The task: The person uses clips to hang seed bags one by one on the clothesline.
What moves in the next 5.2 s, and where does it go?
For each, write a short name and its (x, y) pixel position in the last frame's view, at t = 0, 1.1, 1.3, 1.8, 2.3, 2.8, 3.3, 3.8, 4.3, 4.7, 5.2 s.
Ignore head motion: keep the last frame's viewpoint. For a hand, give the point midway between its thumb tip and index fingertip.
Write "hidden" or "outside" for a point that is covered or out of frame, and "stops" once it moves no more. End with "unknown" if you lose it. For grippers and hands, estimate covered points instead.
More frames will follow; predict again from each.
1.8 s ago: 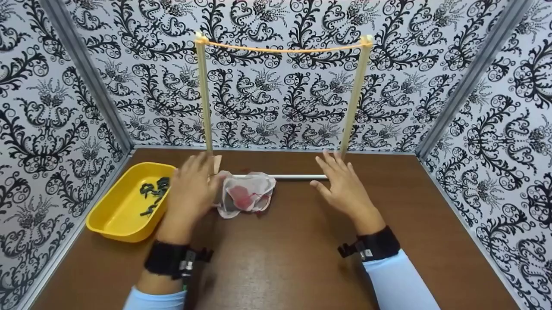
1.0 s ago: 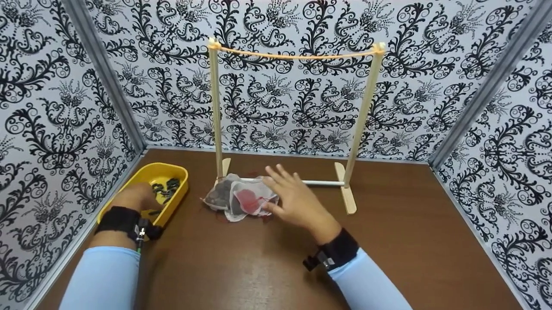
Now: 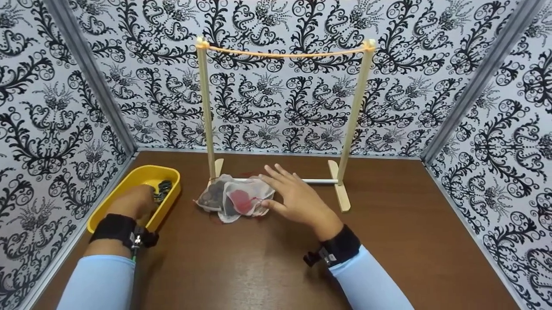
mesh bag of red seeds: (246, 199) (246, 199) (246, 199) (264, 191) (264, 191) (261, 183) (248, 145) (229, 84) stops
dark green clip: hidden (291, 170) (292, 172) (297, 172) (299, 175) (302, 174) (299, 152) (261, 65) (239, 54) (237, 59) (243, 48)
left hand: (153, 211) (286, 167) (289, 169) (261, 176) (258, 182) (255, 174) (242, 135) (221, 79) (220, 70) stops
right hand: (263, 190) (300, 173) (300, 175) (305, 176) (307, 179) (308, 174) (307, 152) (268, 67) (243, 50) (241, 54) (249, 46)

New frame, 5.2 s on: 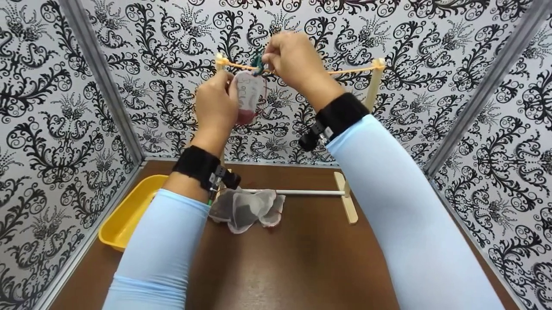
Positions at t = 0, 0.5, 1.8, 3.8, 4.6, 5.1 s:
mesh bag of red seeds: (248, 97) (250, 100) (270, 112) stops
dark green clip: (258, 64) (255, 75) (258, 89) stops
dark green clip: hidden hidden hidden hidden (261, 170) (294, 179)
left hand: (238, 83) (241, 93) (234, 170) (165, 194) (259, 166) (291, 176)
right hand: (265, 63) (260, 73) (306, 184) (271, 215) (306, 184) (307, 180)

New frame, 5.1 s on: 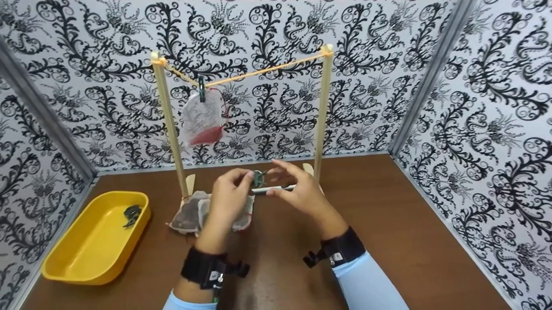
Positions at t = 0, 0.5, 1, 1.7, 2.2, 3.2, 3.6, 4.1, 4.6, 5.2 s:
mesh bag of black seeds: (204, 214) (204, 214) (230, 205) (226, 189) (237, 147) (231, 108) (232, 113) (237, 125) stops
dark green clip: (258, 179) (264, 186) (273, 179) (276, 178) (278, 175) (238, 71) (236, 89) (236, 92) stops
left hand: (254, 177) (261, 183) (236, 202) (228, 187) (234, 140) (228, 99) (229, 102) (231, 107) (228, 139) (149, 194)
right hand: (271, 178) (271, 186) (281, 180) (284, 178) (286, 174) (243, 66) (237, 81) (239, 89) (271, 129) (261, 185)

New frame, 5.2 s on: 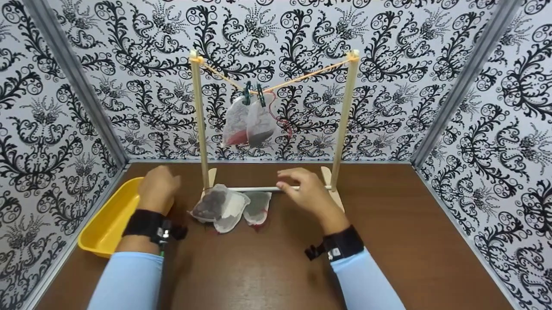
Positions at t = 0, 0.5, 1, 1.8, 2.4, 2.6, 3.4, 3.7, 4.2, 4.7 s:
dark green clip: hidden hidden hidden hidden (157, 169) (175, 162) (276, 175) (281, 181) (288, 178) (292, 179)
right hand: (279, 182) (250, 209) (249, 215) (259, 207) (272, 197) (278, 192) (289, 180) (288, 183) (295, 179) (300, 179)

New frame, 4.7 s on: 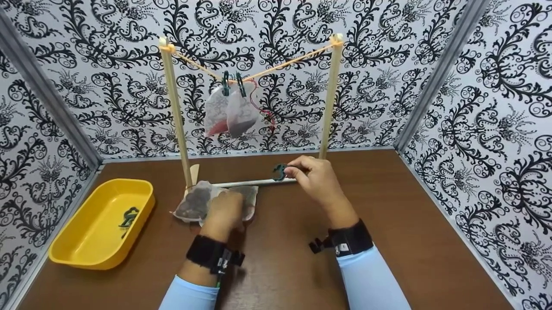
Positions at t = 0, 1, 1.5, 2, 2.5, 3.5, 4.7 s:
mesh bag of green seeds: (248, 201) (254, 189) (265, 148) (261, 111) (264, 111) (271, 117) (265, 117)
dark green clip: (279, 172) (286, 170) (288, 164) (294, 79) (270, 74) (265, 85) (264, 88)
left hand: (243, 222) (246, 177) (254, 137) (255, 98) (257, 90) (259, 110) (236, 180)
right hand: (287, 172) (293, 168) (295, 161) (303, 76) (274, 66) (273, 82) (281, 174)

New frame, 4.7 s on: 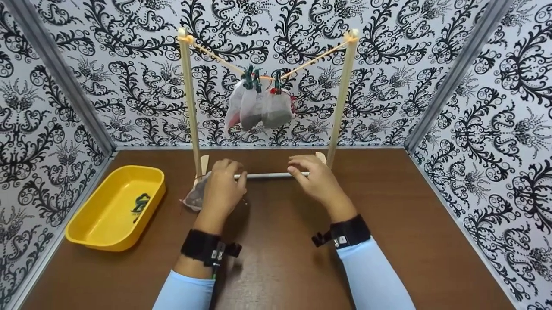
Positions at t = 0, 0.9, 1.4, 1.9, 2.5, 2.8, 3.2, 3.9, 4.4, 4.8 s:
mesh bag of brown seeds: (196, 195) (196, 195) (196, 195) (196, 195) (196, 195) (196, 195) (196, 195) (196, 195) (196, 195) (213, 190)
dark green clip: hidden hidden hidden hidden (131, 153) (199, 158) (268, 162) (278, 176) (281, 174) (286, 176)
left hand: (245, 173) (143, 170) (148, 198) (147, 215) (139, 160) (188, 156) (261, 163) (274, 174) (263, 178) (207, 202)
right hand: (290, 168) (247, 202) (243, 209) (247, 207) (259, 193) (271, 180) (284, 170) (284, 176) (288, 174) (293, 172)

